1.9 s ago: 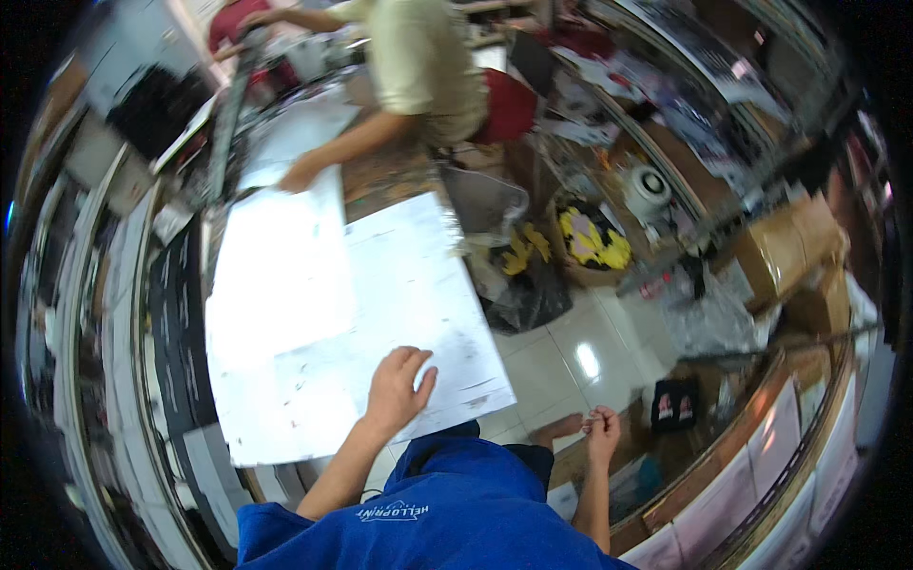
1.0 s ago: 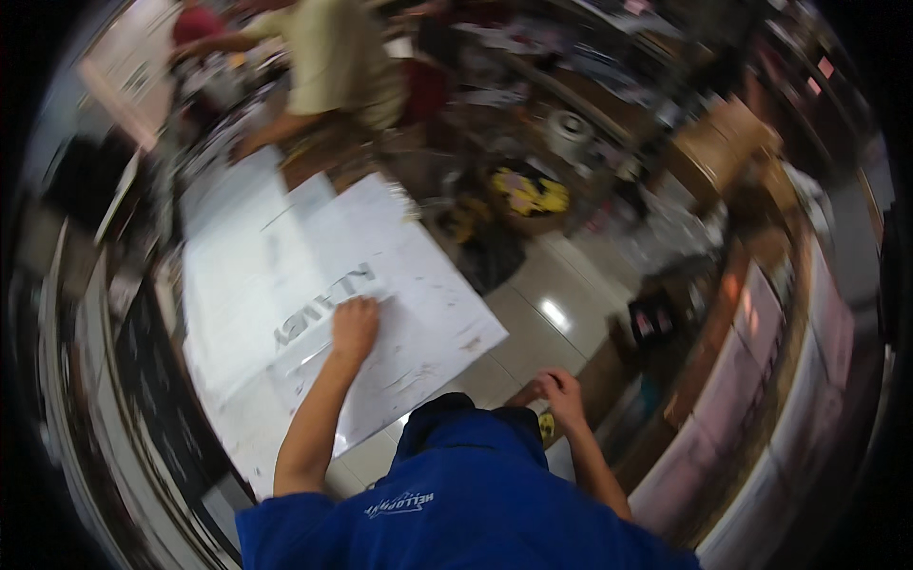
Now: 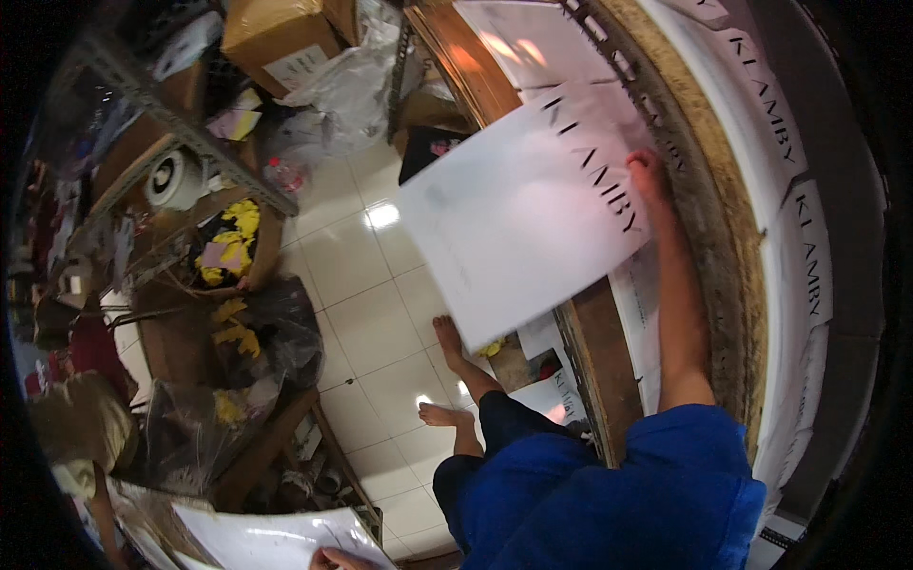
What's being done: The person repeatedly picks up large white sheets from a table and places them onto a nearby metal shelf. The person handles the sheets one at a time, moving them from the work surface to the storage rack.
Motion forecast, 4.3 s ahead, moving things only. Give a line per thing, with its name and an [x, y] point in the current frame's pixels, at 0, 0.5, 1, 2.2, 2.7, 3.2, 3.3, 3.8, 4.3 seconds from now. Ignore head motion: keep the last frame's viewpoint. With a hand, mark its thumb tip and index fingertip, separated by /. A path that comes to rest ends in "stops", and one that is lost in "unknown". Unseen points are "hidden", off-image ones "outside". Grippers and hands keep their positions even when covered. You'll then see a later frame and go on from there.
white KLAMBY printed sheet: [525, 214] [616, 181] [623, 177] [620, 197] stops
left hand: [327, 548]/[321, 551] [337, 533]/[334, 534] [337, 531]/[336, 526] outside outside outside outside outside outside
right hand: [631, 161]/[628, 159] [682, 140]/[685, 142] [687, 134]/[689, 137] [474, 408]/[472, 406] [515, 382]/[522, 385] [506, 411]/[513, 416] [509, 406]/[514, 410] [511, 420]/[520, 424] [510, 404]/[521, 407]

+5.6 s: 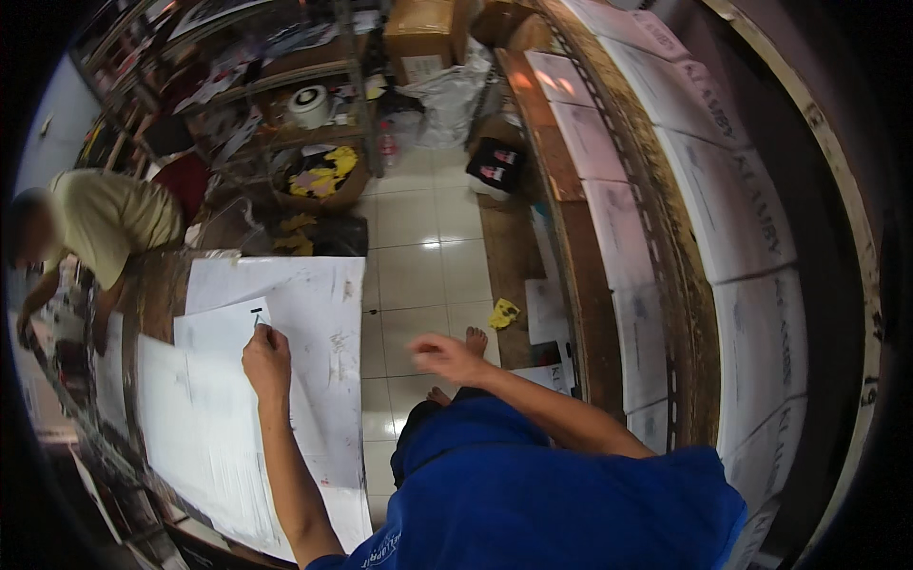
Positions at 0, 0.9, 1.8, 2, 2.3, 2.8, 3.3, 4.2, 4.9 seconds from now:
white KLAMBY printed sheet: [235, 385] [597, 246] [658, 275] [639, 253] [625, 244] stops
white KLAMBY printed sheet: hidden hidden hidden hidden hidden [101, 375] [101, 375] [101, 375] [232, 364]
left hand: [274, 332]/[273, 338] [320, 371]/[309, 376] [329, 360]/[311, 369] [323, 372]/[312, 376] [329, 377]/[322, 370] [303, 442]/[289, 433] [294, 480]/[275, 476] [270, 461]/[251, 456] [295, 407]/[293, 404]
right hand: [422, 361]/[414, 350] [676, 248]/[677, 247] [717, 244]/[718, 242] [687, 227]/[690, 223] [555, 243]/[550, 240] [470, 375]/[469, 376] [504, 397]/[505, 398] [510, 404]/[511, 405] [480, 413]/[479, 413]

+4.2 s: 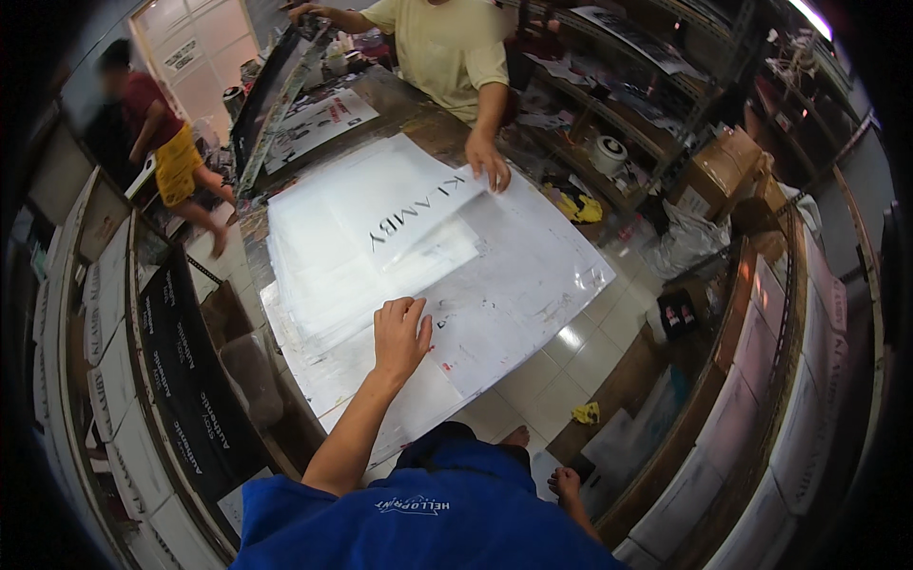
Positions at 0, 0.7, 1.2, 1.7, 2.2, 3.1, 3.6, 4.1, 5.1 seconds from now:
white KLAMBY printed sheet: [382, 199] [435, 244] [515, 306] [641, 468] [665, 525] [676, 505] stops
left hand: [427, 320]/[423, 301] [470, 313]/[468, 310] [522, 393]/[525, 387] [482, 374]/[475, 366] [472, 370]/[458, 363] [438, 368]/[435, 360] [446, 370]/[446, 353] [389, 349]/[369, 315] [403, 326]/[395, 299]
right hand: [557, 468]/[555, 471] [549, 451]/[544, 451] [546, 384]/[541, 376] [675, 530]/[676, 527] [708, 561]/[707, 561] [715, 503]/[718, 503] [585, 455]/[582, 453] [517, 480]/[515, 482] [517, 497]/[517, 496]

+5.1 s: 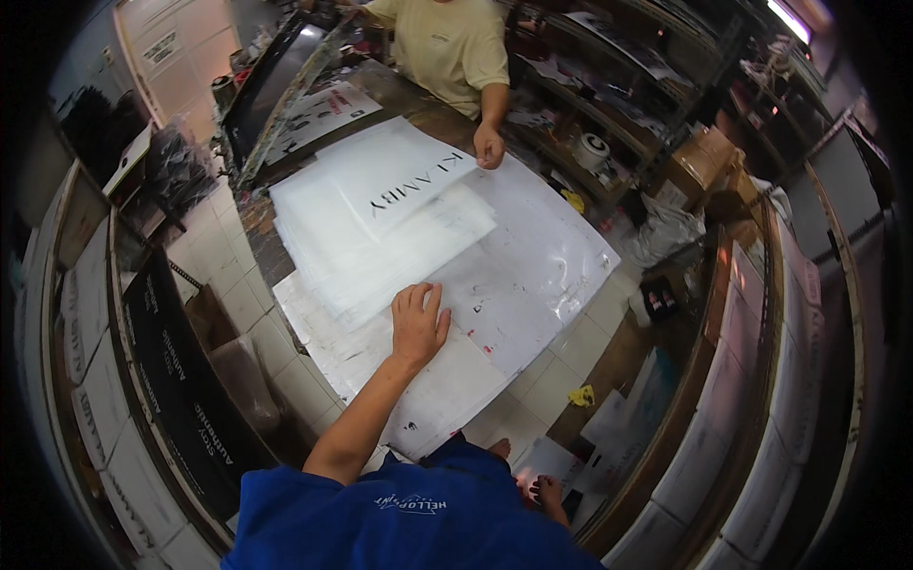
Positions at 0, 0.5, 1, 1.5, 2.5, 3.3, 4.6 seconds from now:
white KLAMBY printed sheet: [392, 174] [458, 229] [466, 237] [570, 389] outside [634, 554] [634, 554]
left hand: [447, 312]/[441, 285] [502, 314]/[503, 295] [484, 307]/[485, 301] [540, 451]/[555, 443] [463, 371]/[449, 360] [454, 369]/[454, 359] [427, 360]/[427, 342]
right hand: [538, 478]/[538, 477] [531, 489]/[529, 488] [538, 427]/[539, 418] [581, 460]/[582, 454] outside [619, 480]/[617, 476] [486, 491]/[483, 496]

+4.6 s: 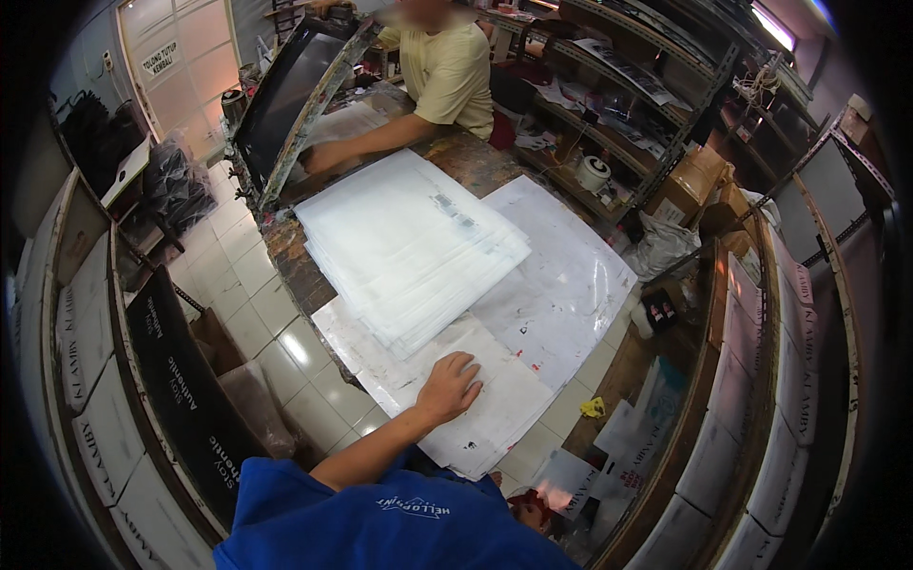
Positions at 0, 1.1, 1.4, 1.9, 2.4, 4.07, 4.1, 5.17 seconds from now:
white KLAMBY printed sheet: [349, 125] [497, 273] [492, 274] [571, 360] [608, 470] hidden hidden hidden
left hand: [478, 385]/[477, 368] [531, 348]/[532, 332] [526, 345]/[525, 340] [546, 441]/[552, 434] [539, 531]/[554, 523] [521, 485]/[522, 475] [525, 482]/[526, 472] [409, 363]/[404, 355]
right hand: [520, 504]/[518, 508] [517, 518]/[512, 521] [527, 505]/[524, 507] [573, 435]/[574, 424] [569, 535]/[574, 531] [650, 547]/[652, 544] [640, 535]/[641, 532] [521, 466]/[520, 465]

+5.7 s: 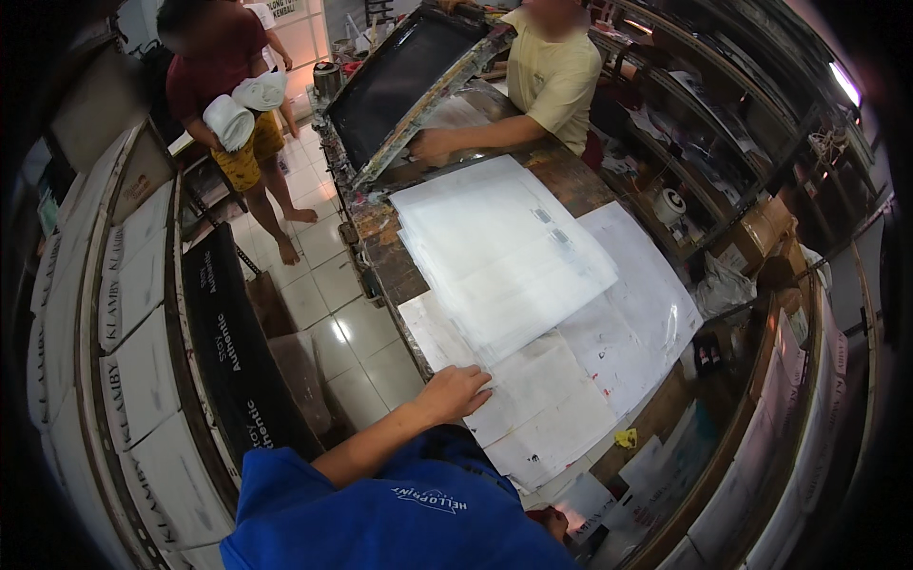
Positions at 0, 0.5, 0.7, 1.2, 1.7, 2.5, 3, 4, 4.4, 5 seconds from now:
white KLAMBY printed sheet: [454, 121] [454, 121] [454, 121] [539, 246] [532, 252] [626, 440] hidden hidden hidden hidden
left hand: [487, 394]/[486, 380] [506, 369]/[506, 356] [530, 363]/[534, 347] [554, 307]/[553, 302] [539, 302]/[539, 299] [580, 499]/[587, 498] [605, 541]/[614, 544] outside outside outside
right hand: [549, 511]/[543, 512] [539, 522]/[535, 522] [535, 522]/[530, 522] [530, 543]/[525, 542] [540, 538]/[535, 538] [601, 498]/[590, 491] unknown

